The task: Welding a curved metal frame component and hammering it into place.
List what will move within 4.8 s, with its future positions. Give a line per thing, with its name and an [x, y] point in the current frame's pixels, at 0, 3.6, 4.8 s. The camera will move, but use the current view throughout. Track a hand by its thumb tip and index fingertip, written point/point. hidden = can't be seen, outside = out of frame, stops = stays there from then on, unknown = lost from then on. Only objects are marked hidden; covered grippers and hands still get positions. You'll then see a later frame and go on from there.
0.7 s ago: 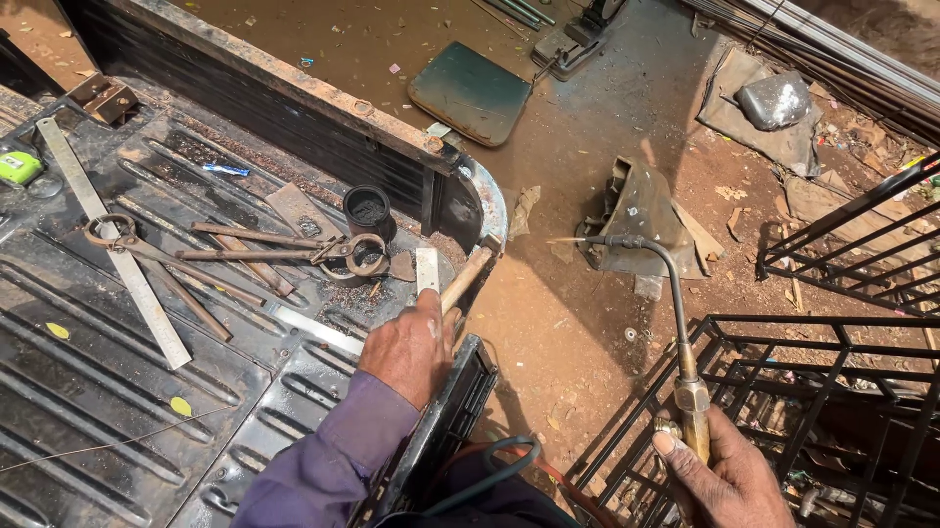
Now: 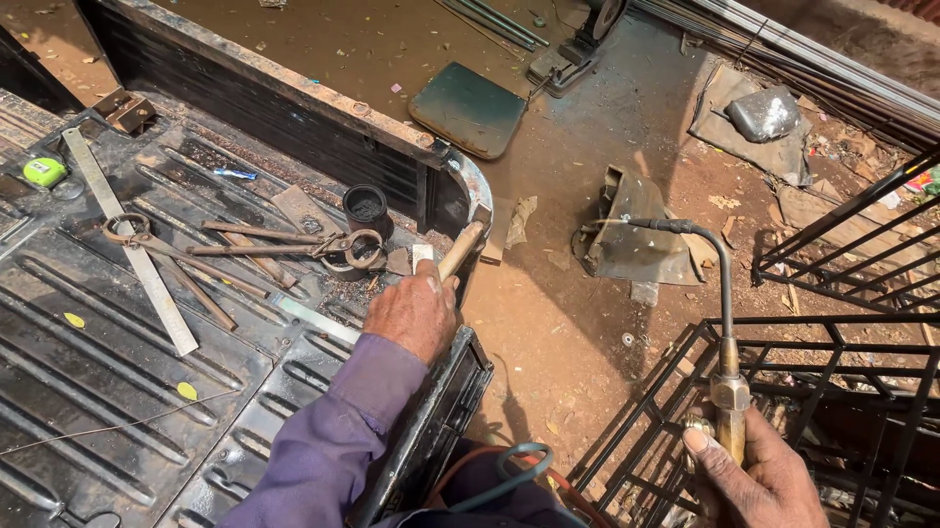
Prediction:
brass gas welding torch: [730, 384] hidden [682, 393]
wooden-handled hammer: [460, 252] [304, 429] [304, 429]
red and blue gas hoses: [517, 463] [576, 496] outside
left hand: [455, 281]/[432, 288] outside outside
right hand: [701, 432]/[712, 400] [799, 423]/[775, 411] [696, 373]/[674, 365]

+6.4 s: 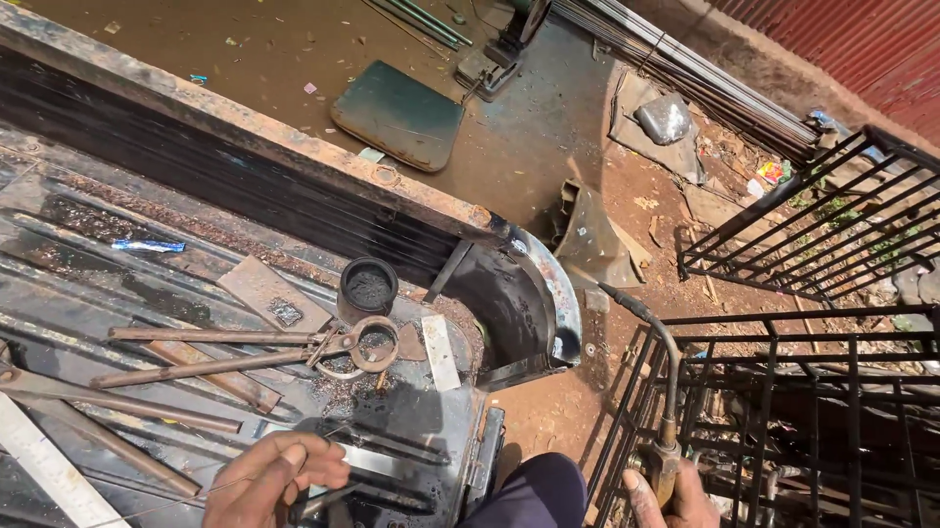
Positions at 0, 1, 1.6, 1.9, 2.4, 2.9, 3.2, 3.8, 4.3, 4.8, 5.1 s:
brass gas welding torch: [667, 437] [636, 383] [627, 384] [633, 385] stops
thin welding filler rod: [242, 481] [363, 393] [393, 381] [390, 383] [398, 375] stops
left hand: [290, 453]/[324, 448] [452, 326]/[481, 309] [473, 330]/[489, 326] [476, 331]/[494, 324] [471, 332]/[492, 316] [473, 332]/[493, 319] stops
right hand: [639, 470]/[659, 453] [616, 428]/[636, 414] [606, 428]/[627, 415] [611, 430]/[632, 414] stops

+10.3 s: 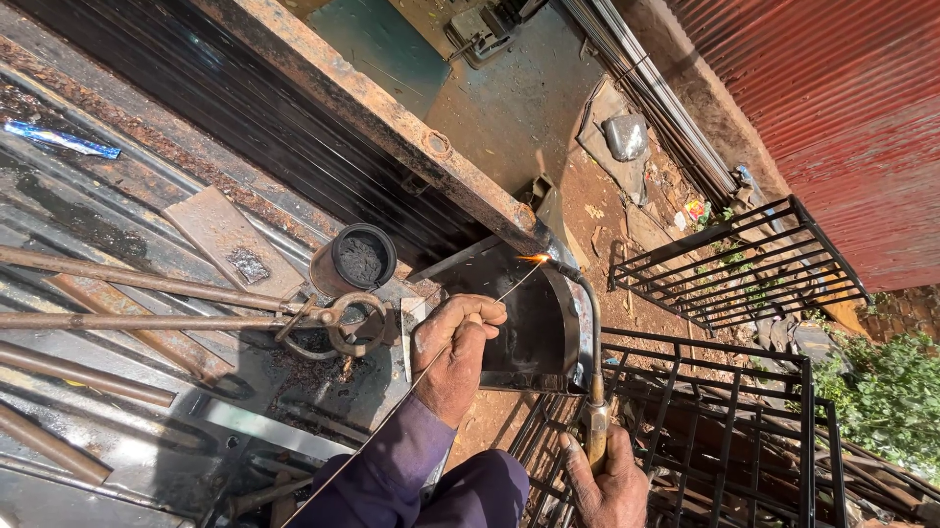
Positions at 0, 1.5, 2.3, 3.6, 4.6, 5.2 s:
brass gas welding torch: [596, 400] [595, 402] [595, 404] [593, 403] [600, 413] [587, 450]
thin welding filler rod: [413, 386] [415, 386] [415, 387] [416, 387] [414, 391] [439, 401]
left hand: [475, 321]/[497, 313] [477, 321]/[498, 310] [479, 319]/[502, 308] [479, 318]/[501, 307] [479, 323]/[500, 311] [489, 357]/[502, 350]
right hand: [568, 442]/[588, 432] [567, 444]/[586, 430] [567, 444]/[585, 433] [567, 445]/[583, 433] [571, 452]/[587, 438] [561, 484]/[580, 467]

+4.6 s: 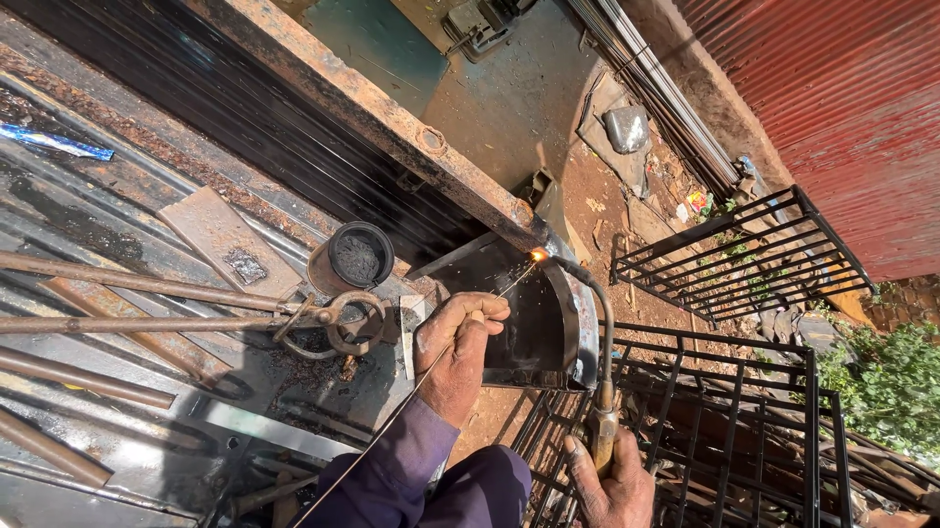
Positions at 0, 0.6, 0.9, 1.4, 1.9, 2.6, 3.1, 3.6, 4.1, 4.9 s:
brass gas welding torch: [604, 406] [591, 443] [577, 431] [576, 429] stops
thin welding filler rod: [416, 387] [440, 397] [442, 388] stops
left hand: [479, 319]/[500, 306] [488, 352]/[501, 345] [491, 344]/[507, 331] [489, 345]/[513, 330] [493, 349]/[515, 331] [487, 354]/[515, 334] [487, 352]/[516, 333] stops
right hand: [576, 446]/[592, 432] [566, 478]/[585, 461] [555, 467]/[576, 450] [554, 465]/[571, 452] stops

